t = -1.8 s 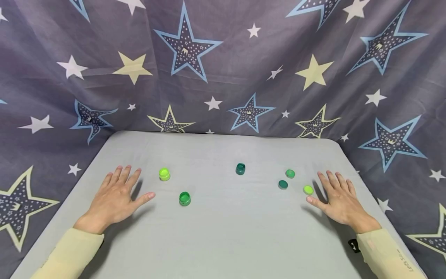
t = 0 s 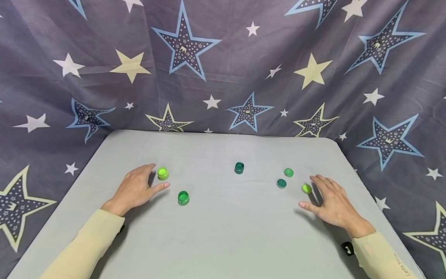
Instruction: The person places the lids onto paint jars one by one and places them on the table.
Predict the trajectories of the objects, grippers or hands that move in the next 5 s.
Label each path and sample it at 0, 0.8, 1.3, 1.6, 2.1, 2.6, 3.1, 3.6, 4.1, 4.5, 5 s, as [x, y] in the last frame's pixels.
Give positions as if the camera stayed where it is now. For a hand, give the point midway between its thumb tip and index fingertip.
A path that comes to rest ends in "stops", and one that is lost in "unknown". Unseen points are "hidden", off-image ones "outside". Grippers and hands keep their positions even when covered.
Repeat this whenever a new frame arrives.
lime green paint jar: [162, 174] [162, 174] [162, 174] [162, 173] [162, 173] [167, 172] [173, 173] [180, 178] [187, 182] [192, 188] [198, 190]
left hand: [156, 173] [159, 173] [160, 173] [160, 173] [160, 174] [164, 173] [171, 175] [179, 180] [186, 186] [190, 191] [196, 195]

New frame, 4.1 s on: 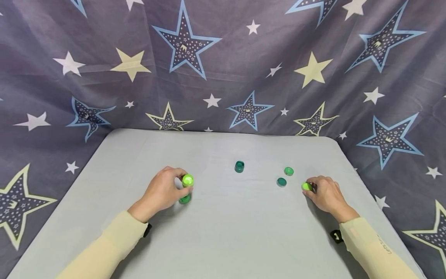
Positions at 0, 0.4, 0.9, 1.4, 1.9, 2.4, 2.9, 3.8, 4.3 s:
lime green paint jar: [187, 181] [193, 186] [199, 189] [204, 193] [209, 197] [212, 202] [214, 206] [218, 211] [220, 212]
lime green jar lid: [307, 187] [307, 187] [306, 188] [302, 188] [297, 190] [291, 191] [284, 193] [269, 198] [264, 201]
left hand: [186, 184] [191, 190] [197, 193] [201, 197] [206, 201] [208, 207] [211, 211] [214, 215] [217, 215]
right hand: [299, 185] [299, 186] [299, 186] [294, 187] [290, 189] [283, 190] [276, 193] [261, 200] [256, 202]

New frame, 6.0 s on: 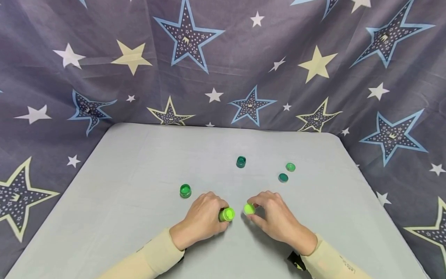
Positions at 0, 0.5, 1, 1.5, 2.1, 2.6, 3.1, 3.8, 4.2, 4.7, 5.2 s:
lime green jar lid: [249, 209] [246, 212] [239, 214] [236, 214] stops
right hand: [241, 211] [238, 213] [232, 216] [228, 217] [226, 218] stops

